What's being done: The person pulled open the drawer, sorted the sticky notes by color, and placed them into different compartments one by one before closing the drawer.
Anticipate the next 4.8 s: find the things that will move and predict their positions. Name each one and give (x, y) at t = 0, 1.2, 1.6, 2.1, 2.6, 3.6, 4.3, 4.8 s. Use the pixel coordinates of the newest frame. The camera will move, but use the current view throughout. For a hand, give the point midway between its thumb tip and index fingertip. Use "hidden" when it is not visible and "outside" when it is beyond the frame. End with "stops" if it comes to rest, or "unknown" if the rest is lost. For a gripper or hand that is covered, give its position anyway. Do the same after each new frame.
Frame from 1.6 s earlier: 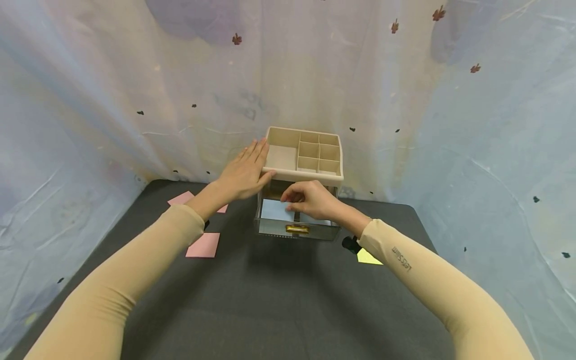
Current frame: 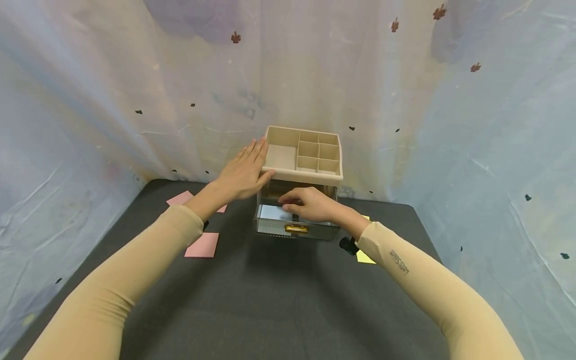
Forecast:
clear drawer with gold handle: (296, 220) (296, 220) (296, 220) (296, 220) (297, 220) (296, 216) (296, 208) (297, 203)
right hand: (277, 205) (299, 194) (296, 221) (295, 247) (295, 237) (294, 229) (294, 219) (294, 213)

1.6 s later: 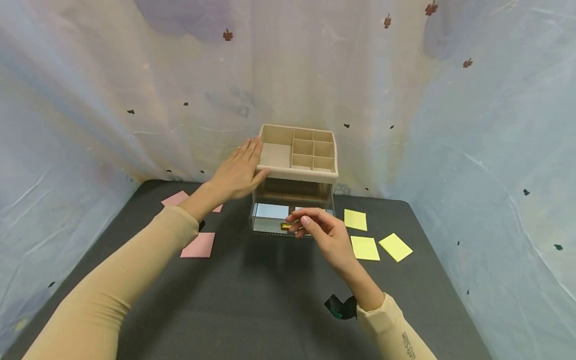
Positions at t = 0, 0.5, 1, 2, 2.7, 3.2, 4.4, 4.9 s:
clear drawer with gold handle: (292, 217) (292, 217) (292, 218) (292, 214) (292, 206) (293, 201) (293, 192) (294, 188)
right hand: (292, 218) (291, 245) (291, 235) (290, 227) (290, 217) (290, 211) (290, 197) (291, 193)

